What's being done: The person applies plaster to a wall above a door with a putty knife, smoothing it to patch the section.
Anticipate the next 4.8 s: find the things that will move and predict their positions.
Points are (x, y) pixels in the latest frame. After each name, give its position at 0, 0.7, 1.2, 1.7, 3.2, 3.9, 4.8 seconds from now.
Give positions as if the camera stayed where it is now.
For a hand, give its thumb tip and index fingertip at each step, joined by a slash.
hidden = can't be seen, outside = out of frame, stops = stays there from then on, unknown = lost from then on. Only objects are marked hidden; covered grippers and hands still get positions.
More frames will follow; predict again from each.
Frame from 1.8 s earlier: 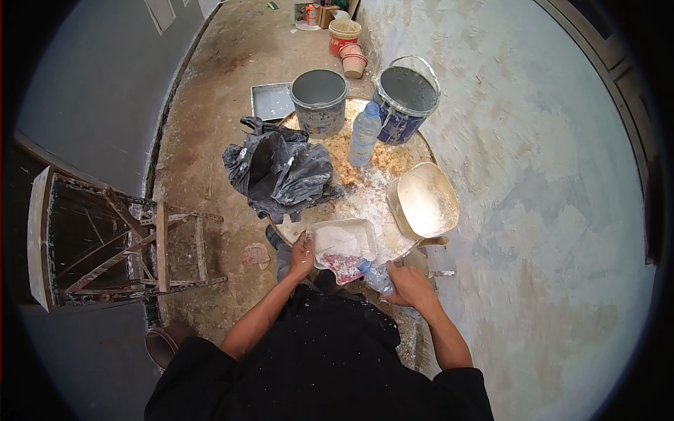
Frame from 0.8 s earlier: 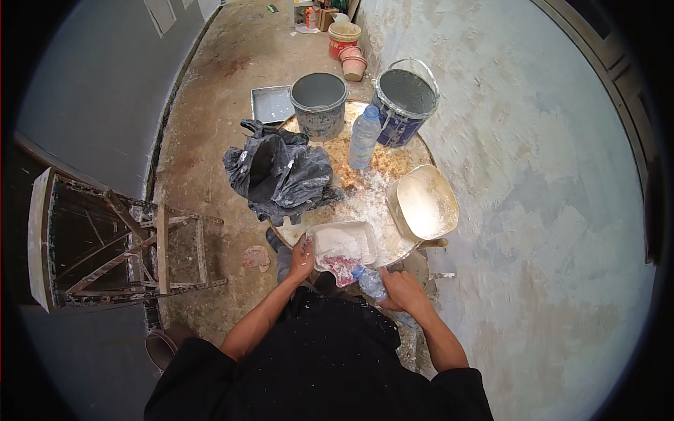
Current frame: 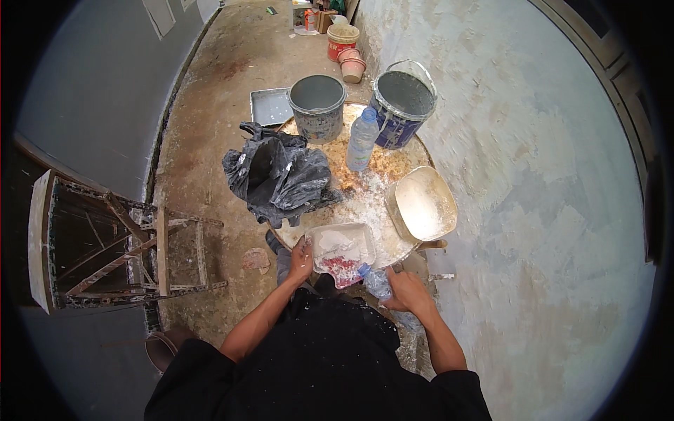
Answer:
uncapped clear plastic water bottle: (383, 287) (387, 286) (402, 224) (385, 207) stops
red plaster-covered scraper: (341, 270) (341, 270) (341, 270) (341, 270) (343, 252) (342, 257) (335, 261)
right hand: (385, 302)/(393, 278) (386, 298)/(395, 272) (391, 230)/(412, 212) (376, 205)/(397, 193) (359, 263)/(357, 258) (353, 264)/(351, 260) (351, 271)/(350, 266)

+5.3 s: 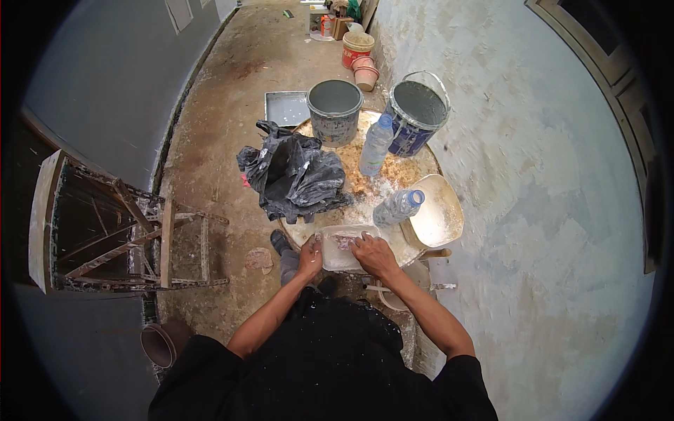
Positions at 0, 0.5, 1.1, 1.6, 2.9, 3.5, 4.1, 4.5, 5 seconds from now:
red plaster-covered scraper: (345, 243) (344, 245) (348, 257) (347, 266) (336, 243) (342, 246) (343, 272) (346, 270) (346, 255)
right hand: (358, 250)/(356, 245) (358, 251)/(358, 248) (360, 264)/(359, 260) (359, 272)/(359, 268) (352, 246)/(352, 244) (360, 249)/(360, 247) (355, 279)/(354, 276) (362, 276)/(361, 274) (363, 260)/(364, 258)

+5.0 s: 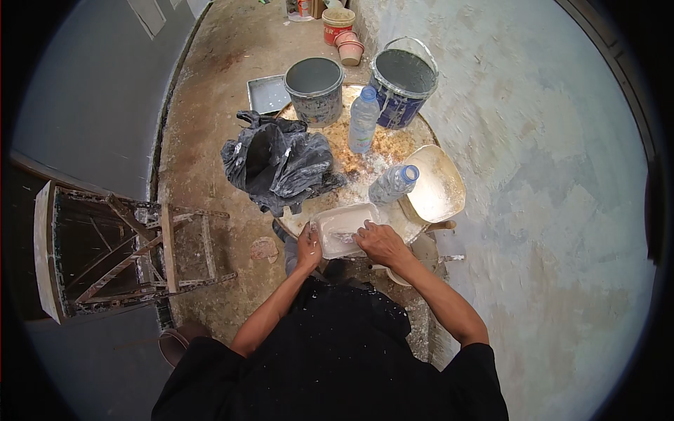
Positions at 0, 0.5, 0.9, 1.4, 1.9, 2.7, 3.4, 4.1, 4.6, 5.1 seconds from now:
red plaster-covered scraper: (345, 238) (346, 240) (342, 234) (339, 247) (346, 243) (346, 228) (331, 231) (342, 238) (359, 243) (355, 249)
right hand: (362, 243)/(363, 241) (356, 248)/(356, 244) (354, 240)/(355, 237) (352, 252)/(352, 249) (359, 249)/(358, 246) (362, 233)/(361, 231) (341, 232)/(347, 232) (353, 241)/(353, 239) (365, 240)/(366, 238) (357, 248)/(359, 247)

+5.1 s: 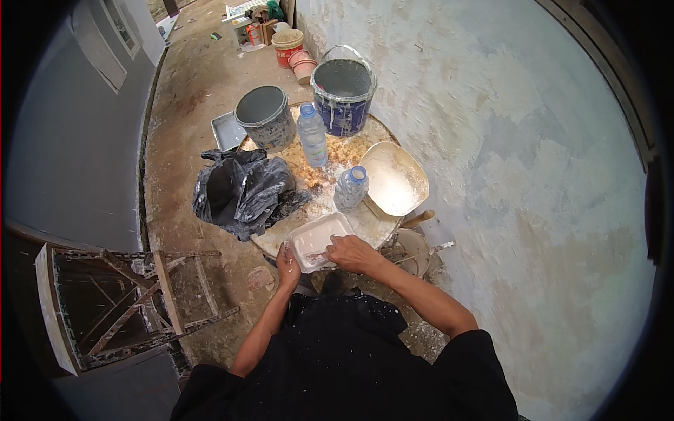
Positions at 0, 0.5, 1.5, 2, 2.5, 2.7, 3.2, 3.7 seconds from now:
small rectangular plastic mixing tray: (320, 241) (319, 240) (328, 244) (354, 248) (359, 252) stops
red plaster-covered scraper: (321, 256) (335, 263) (362, 275) stops
cream plastic tub of plaster powder: (393, 180) (393, 180) (400, 187) (433, 217) (403, 232) (393, 234) (383, 235) (396, 226)
left hand: (288, 246)/(291, 242) (285, 245)/(289, 241) (291, 248)/(297, 243) (320, 246)/(326, 241) (331, 246)/(334, 240) stops
right hand: (334, 257)/(337, 255) (342, 270)/(339, 260) (419, 206)/(414, 211) (452, 235)/(479, 217) (403, 259)/(427, 222) (395, 263)/(415, 228) (394, 262)/(411, 227) (410, 250)/(438, 217)

